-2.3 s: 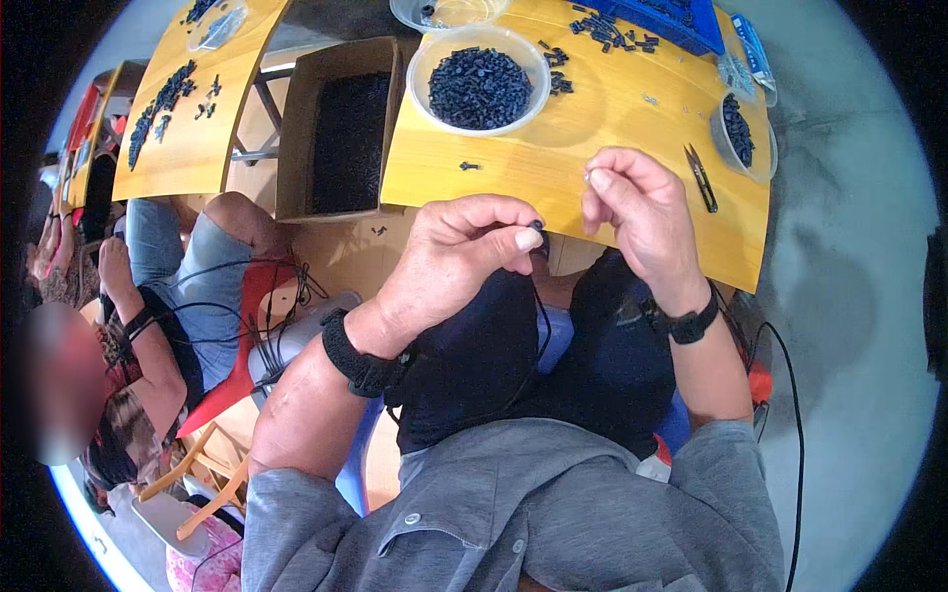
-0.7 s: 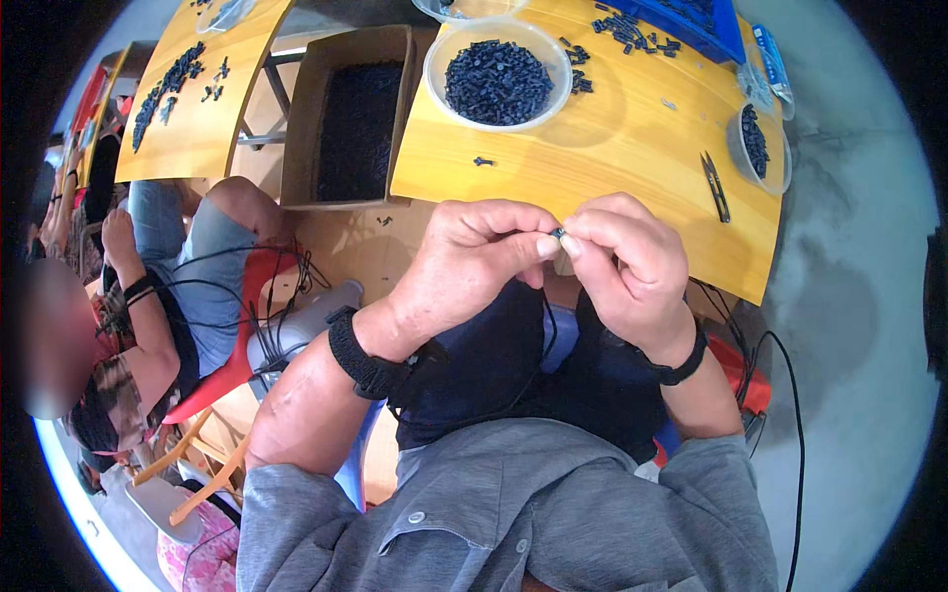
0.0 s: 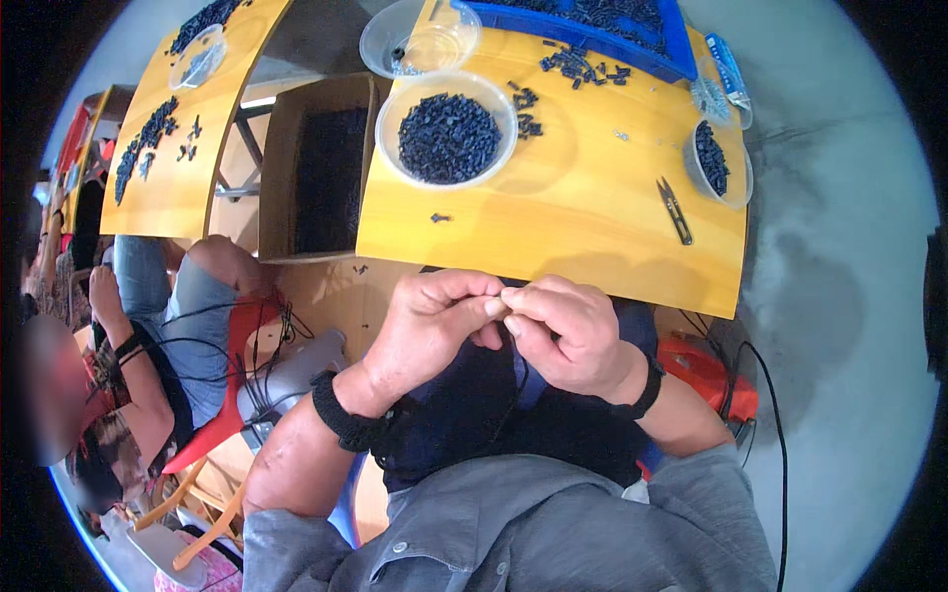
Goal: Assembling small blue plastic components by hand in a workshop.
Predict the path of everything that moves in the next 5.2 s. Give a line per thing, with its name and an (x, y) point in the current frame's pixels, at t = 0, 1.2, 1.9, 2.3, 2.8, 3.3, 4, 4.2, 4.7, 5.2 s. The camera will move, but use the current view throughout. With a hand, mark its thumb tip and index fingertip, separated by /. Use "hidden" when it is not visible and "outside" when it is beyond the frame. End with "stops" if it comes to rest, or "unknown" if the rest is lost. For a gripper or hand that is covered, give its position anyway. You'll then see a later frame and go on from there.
dark blue plastic socket piece: hidden (498, 304) (497, 297) (506, 278) (505, 283) (504, 281) (502, 280) (503, 282) (501, 291) (512, 285)
dark blue plastic plug piece: hidden hidden hidden (539, 242) (515, 276) (512, 273) (509, 275) (507, 278) (512, 280) (516, 281)
left hand: (500, 303)/(509, 304) (492, 314)/(499, 309) (493, 305)/(499, 303) (498, 288)/(506, 278) (500, 293)/(513, 287) (499, 291)/(509, 283) (499, 290)/(507, 285) (498, 289)/(507, 290) stops
right hand: (520, 315)/(516, 303) (548, 137)/(555, 133) (583, 126)/(583, 129) (561, 233)/(544, 237) (537, 262)/(519, 268) (534, 258)/(518, 265) (522, 263)/(513, 272) (525, 265)/(514, 272) (517, 269)/(517, 281) (539, 241)/(515, 314)

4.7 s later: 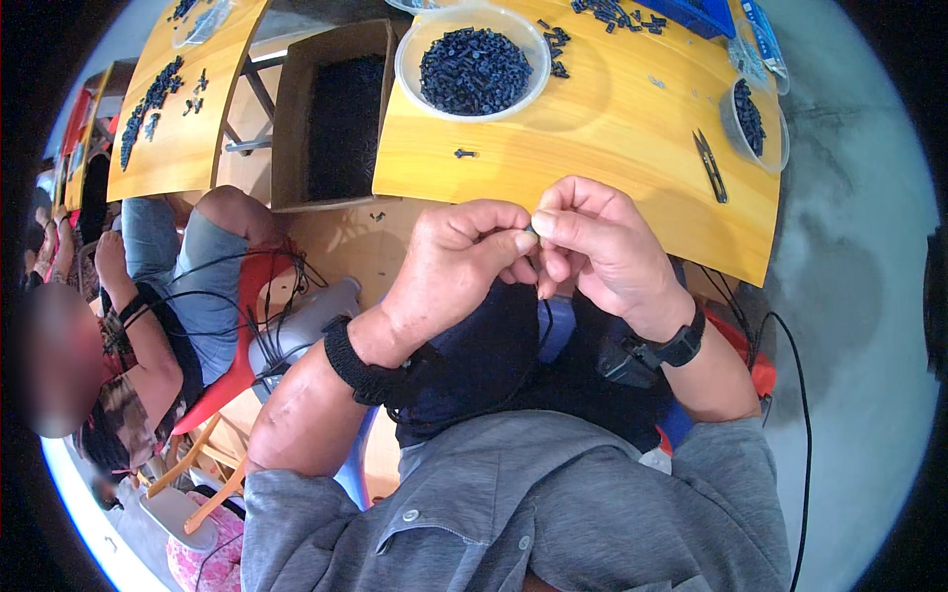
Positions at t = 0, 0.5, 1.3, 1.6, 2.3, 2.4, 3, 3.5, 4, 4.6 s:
dark blue plastic socket piece: hidden hidden hidden hidden hidden hidden hidden (606, 80) (558, 235) hidden
left hand: (531, 232)/(542, 237) (535, 238)/(543, 235) (519, 252)/(538, 242) (530, 266)/(544, 221) (512, 293)/(523, 256) (512, 295)/(522, 260) (516, 293)/(524, 259) (513, 240)/(519, 218) (550, 245)/(565, 236) (538, 294)/(547, 287)
right hand: (550, 207)/(549, 220) (573, 178)/(545, 257) (517, 214)/(499, 261) (557, 210)/(550, 266) (708, 73)/(705, 78) (656, 50)/(657, 53) (606, 33)/(620, 39) (613, 91)/(614, 100) (572, 251)/(578, 247) (625, 144)/(625, 143)

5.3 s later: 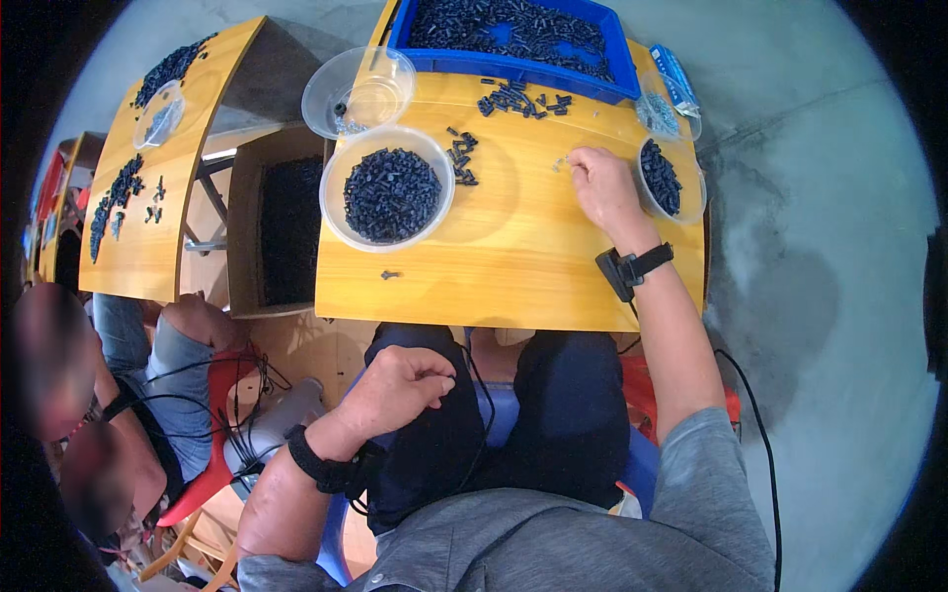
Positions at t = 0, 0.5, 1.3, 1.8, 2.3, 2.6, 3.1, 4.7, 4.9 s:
left hand: (447, 384)/(451, 379) (448, 380)/(453, 378) (452, 357)/(462, 348) (457, 355)/(465, 350) (453, 354)/(461, 349) (451, 360)/(461, 362) (452, 371)/(458, 368) stops
right hand: (578, 164)/(578, 161) (555, 177)/(557, 176) (483, 348)/(477, 352) (471, 352)/(466, 351) (470, 355)/(472, 353) (470, 370)/(462, 365) (510, 191)/(507, 190) (507, 159)/(493, 148) (496, 160)/(490, 157)

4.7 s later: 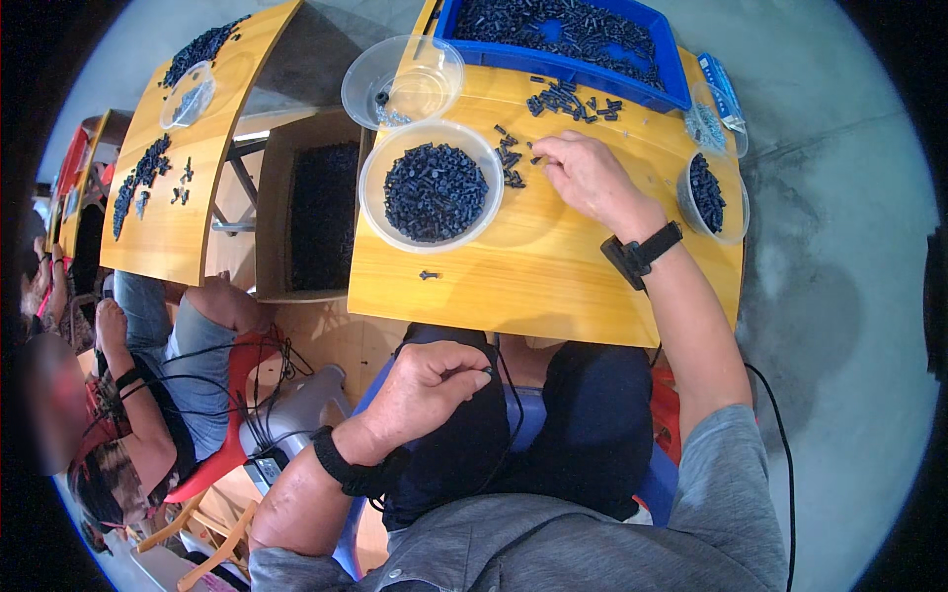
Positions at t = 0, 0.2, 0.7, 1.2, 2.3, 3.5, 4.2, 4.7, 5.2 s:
dark blue plastic socket piece: (487, 370) (488, 370) (490, 353) (505, 361) (549, 408) (541, 394) (541, 387) (536, 398) hidden
dark blue plastic plug piece: (536, 160) (531, 160) (570, 173) hidden (567, 410) hidden (548, 381) (539, 396) hidden
tiny light blue insert: (489, 370) (489, 370) (492, 351) (507, 361) hidden hidden hidden hidden hidden
left hand: (483, 380)/(486, 375) (483, 379)/(486, 375) (482, 365)/(488, 359) (499, 372)/(509, 359) (541, 421)/(553, 407) (534, 399)/(545, 395) (530, 402)/(543, 387) (530, 408)/(546, 397) (524, 425)/(547, 413)
right hand: (554, 162)/(539, 150) (542, 162)/(536, 159) (572, 178)/(567, 172) (586, 296)/(578, 290) (582, 414)/(575, 402) (552, 401)/(554, 397) (595, 355)/(545, 398) (558, 357)/(536, 428) (518, 376)/(529, 433)

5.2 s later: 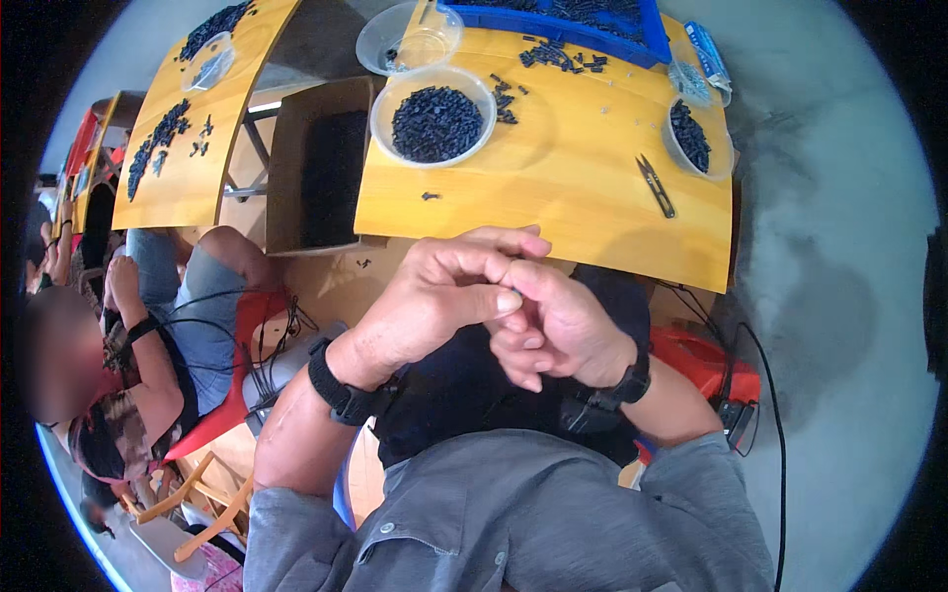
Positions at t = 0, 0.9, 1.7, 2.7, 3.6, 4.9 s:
left hand: (514, 302)/(535, 288) (479, 267)/(478, 250) (475, 282)/(470, 263) stops
right hand: (507, 251)/(520, 315) (689, 126)/(702, 146) (605, 118)/(605, 114) (593, 63)/(593, 61) (577, 98)/(580, 100) (599, 108)/(600, 109)

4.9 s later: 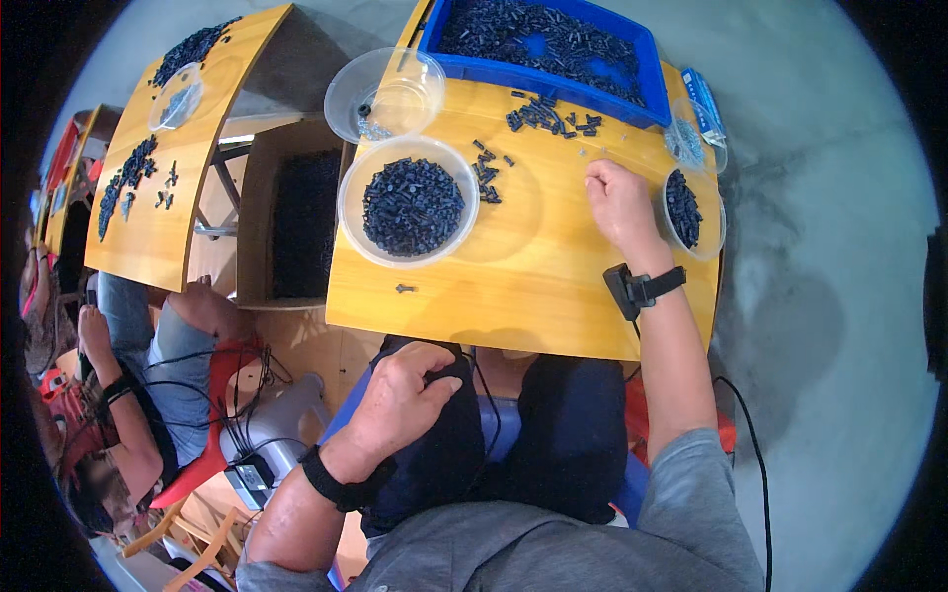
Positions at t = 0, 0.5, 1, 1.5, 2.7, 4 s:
right hand: (589, 178)/(589, 178) (581, 160)/(592, 164) (581, 155)/(589, 159) (603, 145)/(601, 145) (590, 127)/(585, 122) (427, 95)/(426, 94)

